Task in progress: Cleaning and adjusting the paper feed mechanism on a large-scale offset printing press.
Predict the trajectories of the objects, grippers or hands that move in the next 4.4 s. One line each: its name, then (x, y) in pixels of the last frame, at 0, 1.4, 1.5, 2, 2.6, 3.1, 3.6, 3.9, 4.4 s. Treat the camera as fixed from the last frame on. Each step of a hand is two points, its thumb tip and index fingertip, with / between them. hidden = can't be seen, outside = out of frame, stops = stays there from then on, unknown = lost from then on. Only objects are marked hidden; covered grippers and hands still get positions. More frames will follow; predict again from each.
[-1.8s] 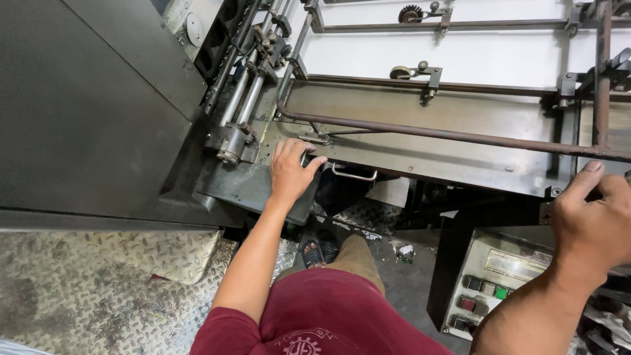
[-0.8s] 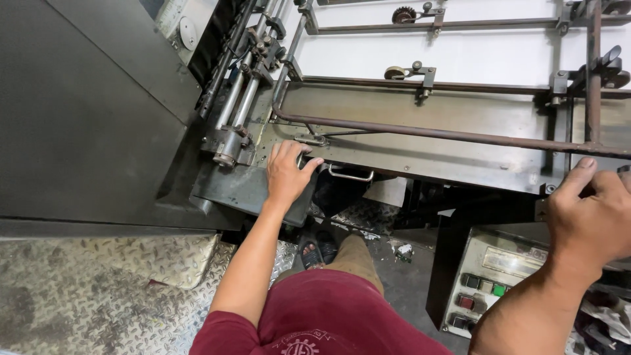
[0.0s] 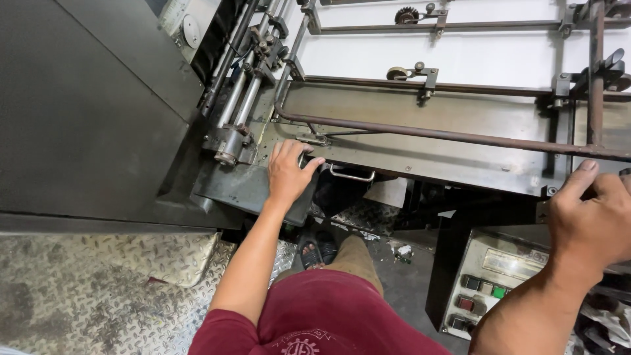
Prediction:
right hand: (589, 189)/(580, 204) (590, 188)/(578, 191) (590, 188)/(577, 190) (591, 186)/(578, 189) (590, 184)/(577, 182) (591, 187)/(580, 189) (587, 188)/(578, 204) stops

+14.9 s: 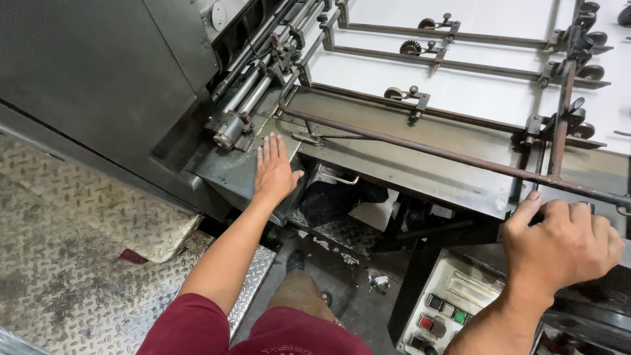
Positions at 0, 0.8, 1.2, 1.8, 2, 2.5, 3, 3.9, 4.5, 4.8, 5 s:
right hand: (544, 219)/(546, 227) (542, 218)/(544, 226) (541, 218)/(544, 226) (541, 219)/(544, 226) (543, 219)/(544, 226) (541, 218)/(543, 224) (539, 218)/(541, 226) (540, 218)/(542, 226) (542, 208)/(544, 221) stops

